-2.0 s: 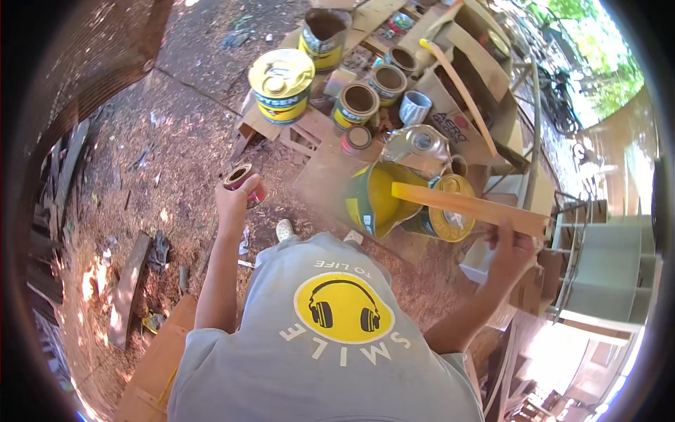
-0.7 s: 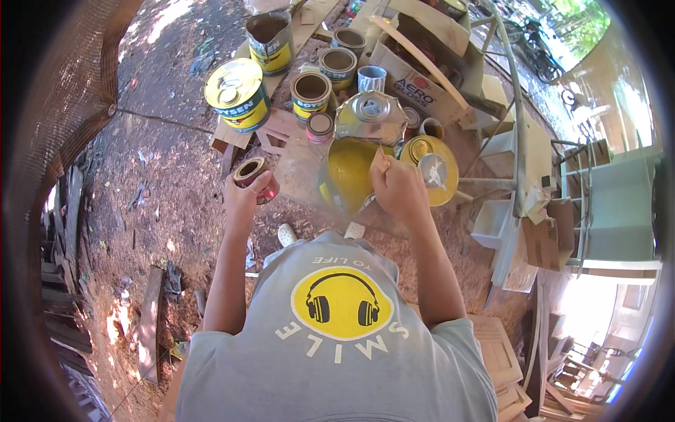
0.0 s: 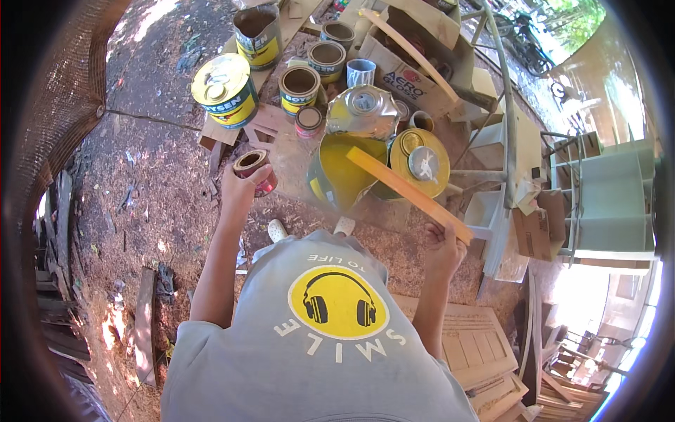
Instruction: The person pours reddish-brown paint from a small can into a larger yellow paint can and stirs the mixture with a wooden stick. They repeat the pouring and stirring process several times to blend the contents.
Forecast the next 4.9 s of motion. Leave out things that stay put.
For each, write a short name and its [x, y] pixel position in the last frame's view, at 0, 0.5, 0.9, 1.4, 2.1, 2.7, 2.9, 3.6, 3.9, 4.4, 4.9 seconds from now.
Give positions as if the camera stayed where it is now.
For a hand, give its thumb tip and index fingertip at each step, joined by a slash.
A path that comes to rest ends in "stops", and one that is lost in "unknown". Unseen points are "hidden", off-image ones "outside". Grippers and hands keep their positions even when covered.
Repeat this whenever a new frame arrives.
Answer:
small red paint can: [255, 172] [260, 171] [261, 169] [264, 168] [260, 158] [272, 160] [281, 161] [298, 165] [288, 167] [276, 157] [280, 171]
wooden stirring stick: [411, 194] [446, 210] [404, 195] [423, 223] [457, 219] [452, 222] [447, 215] [382, 235] [406, 194] [400, 193] [419, 242]
left hand: [268, 169]/[256, 159] [275, 167]/[263, 159] [276, 165]/[261, 157] [276, 164]/[263, 156] [278, 164]/[255, 146] [292, 175]/[260, 138] [298, 176]/[267, 137] [303, 179]/[291, 142] [299, 179]/[280, 145] [290, 169]/[263, 134] [299, 182]/[264, 149]
right hand: [451, 223]/[443, 218] [487, 245]/[480, 238] [447, 228]/[446, 212] [460, 255]/[457, 243] [493, 254]/[489, 239] [491, 263]/[490, 251] [485, 245]/[482, 231] [392, 249]/[393, 227] [422, 201]/[410, 177] [427, 215]/[413, 195] [429, 257]/[436, 234]

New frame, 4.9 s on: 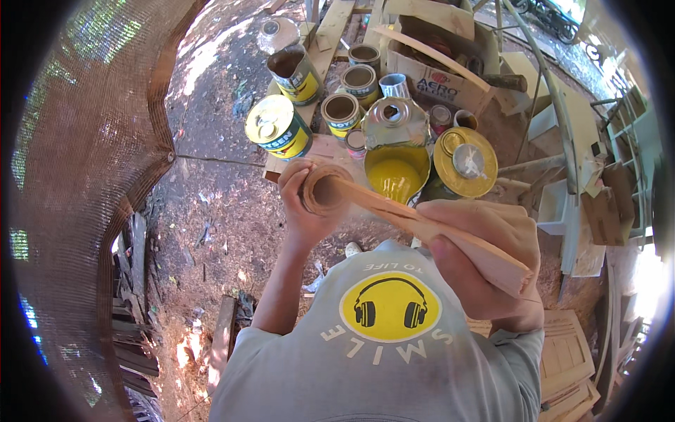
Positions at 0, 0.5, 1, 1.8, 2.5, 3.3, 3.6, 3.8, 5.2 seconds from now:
small red paint can: [326, 190] [318, 193] [310, 188] [332, 227] [338, 230] [339, 184] [346, 181] [350, 187] [318, 183]
wooden stirring stick: [424, 227] [437, 227] [455, 233] [420, 220] [428, 210] [476, 189] [479, 188] [475, 206] [447, 238]
left hand: [348, 198]/[305, 172] [346, 198]/[296, 174] [336, 193]/[286, 170] [350, 232]/[316, 209] [356, 237]/[325, 211] [360, 198]/[322, 165] [367, 194]/[326, 160] [365, 199]/[329, 165] [347, 180]/[288, 172]
right hand: [441, 242]/[435, 216] [474, 248]/[476, 219] [526, 279]/[530, 239] [463, 219]/[446, 206] [459, 215]/[444, 198] [562, 202]/[544, 180] [565, 205]/[546, 182] [552, 228]/[541, 198] [511, 306]/[521, 250]

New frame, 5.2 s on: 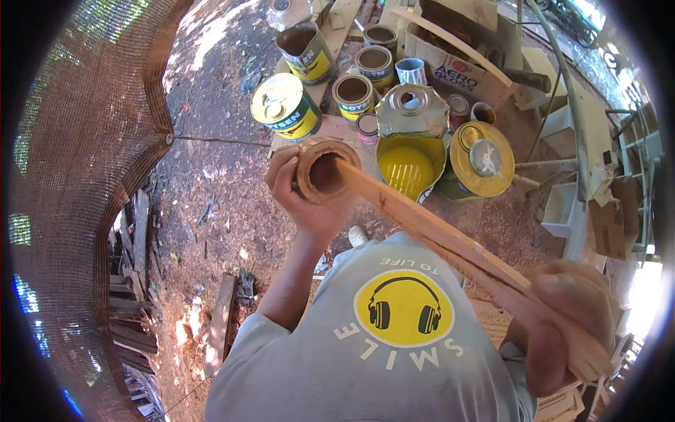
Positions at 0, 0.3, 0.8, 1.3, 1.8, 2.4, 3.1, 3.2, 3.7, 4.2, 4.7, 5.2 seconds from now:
small red paint can: [327, 172] [349, 176] [350, 178] [342, 191] [329, 173] [365, 179] [369, 177] [374, 180] [364, 167] [376, 165] [387, 167] [390, 170]
wooden stirring stick: [470, 258] [460, 261] [483, 220] [491, 194] [464, 208] [492, 205] [501, 206] [503, 197] [514, 182] [496, 176] [483, 175] [501, 162]
left hand: [358, 170]/[295, 160] [365, 174]/[323, 164] [369, 183]/[323, 161] [370, 194]/[325, 163] [354, 178]/[300, 152] [375, 190]/[355, 146] [376, 192]/[356, 145] [381, 195]/[360, 148] [378, 186]/[345, 138] [400, 189]/[364, 130] [402, 189]/[374, 136] [406, 197]/[378, 141]
right hand: [527, 341]/[546, 282] [468, 320]/[485, 268] [529, 269]/[528, 200] [556, 191]/[525, 182] [551, 231]/[532, 198] [565, 234]/[554, 199] [593, 241]/[584, 212] [589, 221]/[574, 193] [611, 228]/[598, 197] [583, 218]/[574, 191] [561, 218]/[552, 191] [569, 218]/[558, 192]

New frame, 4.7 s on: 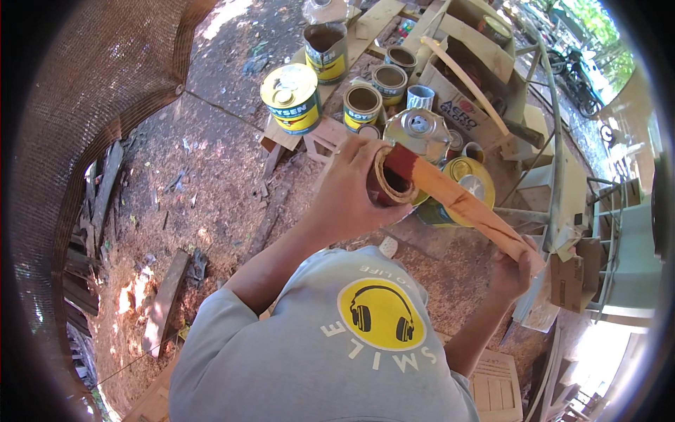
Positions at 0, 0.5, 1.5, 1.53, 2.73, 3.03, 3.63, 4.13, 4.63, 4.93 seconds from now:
small red paint can: [390, 176] [392, 180] [401, 181] [401, 181] [388, 158] [386, 160] [330, 172] [330, 173] [349, 156] [352, 157]
wooden stirring stick: [466, 206] [484, 199] [473, 191] [473, 191] [469, 207] [480, 198] [436, 189] [430, 177] [427, 175] [425, 168]
left hand: [397, 200]/[387, 146] [400, 208]/[388, 151] [406, 202]/[389, 152] [406, 202]/[389, 153] [397, 181]/[377, 130] [392, 181]/[374, 132] [338, 189]/[324, 160] [338, 188]/[325, 161] [363, 171]/[344, 144] [361, 170]/[345, 146]
right hand: [530, 256]/[525, 233] [536, 258]/[530, 235] [529, 257]/[526, 236] [530, 256]/[526, 235] [526, 248]/[520, 234] [531, 252]/[528, 235] [448, 192]/[448, 183] [434, 173]/[434, 172] [425, 172]/[425, 169] [419, 168]/[420, 166]

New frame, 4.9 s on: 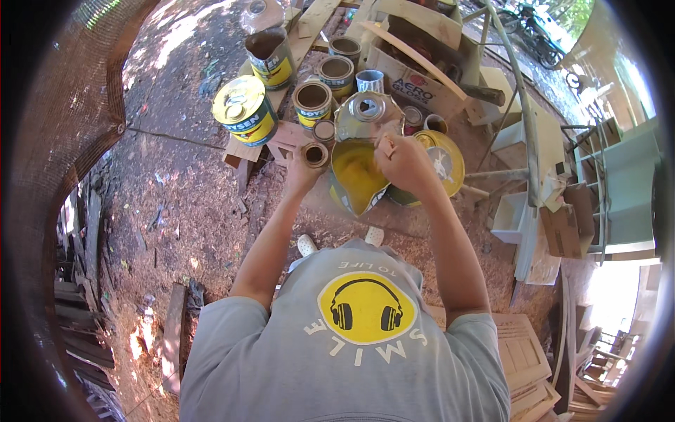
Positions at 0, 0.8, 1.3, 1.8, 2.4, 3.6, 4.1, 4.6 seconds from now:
large cut-open yellow paint can with raised metal lid: [361, 164] [353, 163] [357, 161] [354, 159] [364, 160] [356, 160] [348, 161] [340, 162]
left hand: [326, 166]/[305, 146] [334, 166]/[326, 185] [335, 167]/[329, 181] [338, 166]/[332, 183] [333, 166]/[329, 180] [335, 166]/[329, 181] [339, 166]/[333, 182] [341, 165]/[334, 183]
right hand: [377, 151]/[379, 149] [376, 152]/[376, 150] [384, 150]/[385, 149] [385, 156]/[384, 155] [376, 147]/[381, 151] [377, 148]/[381, 149] [379, 151]/[388, 153] [388, 135]/[393, 136]

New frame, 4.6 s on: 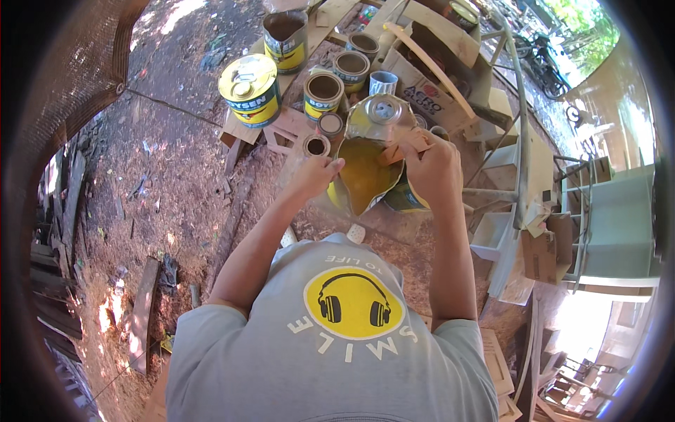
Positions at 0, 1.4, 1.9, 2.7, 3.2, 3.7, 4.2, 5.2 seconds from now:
wooden stirring stick: [402, 146] [381, 155] [385, 158] [388, 155] [392, 148] [366, 164] [396, 158] [388, 144]
large cut-open yellow paint can with raised metal lid: [368, 164] [361, 164] [361, 165] [360, 163] [360, 162] [358, 152] [360, 163] [349, 159]
left hand: [343, 161]/[333, 178] [337, 161]/[329, 175] [335, 160]/[329, 178] [335, 159]/[328, 176] [334, 160]/[330, 173] [334, 160]/[329, 177] [336, 162]/[328, 176] [329, 158]/[326, 172]
right hand: [402, 141]/[405, 142] [380, 157]/[383, 157] [387, 157]/[389, 160] [390, 161]/[392, 158] [393, 150]/[396, 155] [367, 164]/[370, 159] [395, 158]/[396, 158] [383, 159]/[385, 151]

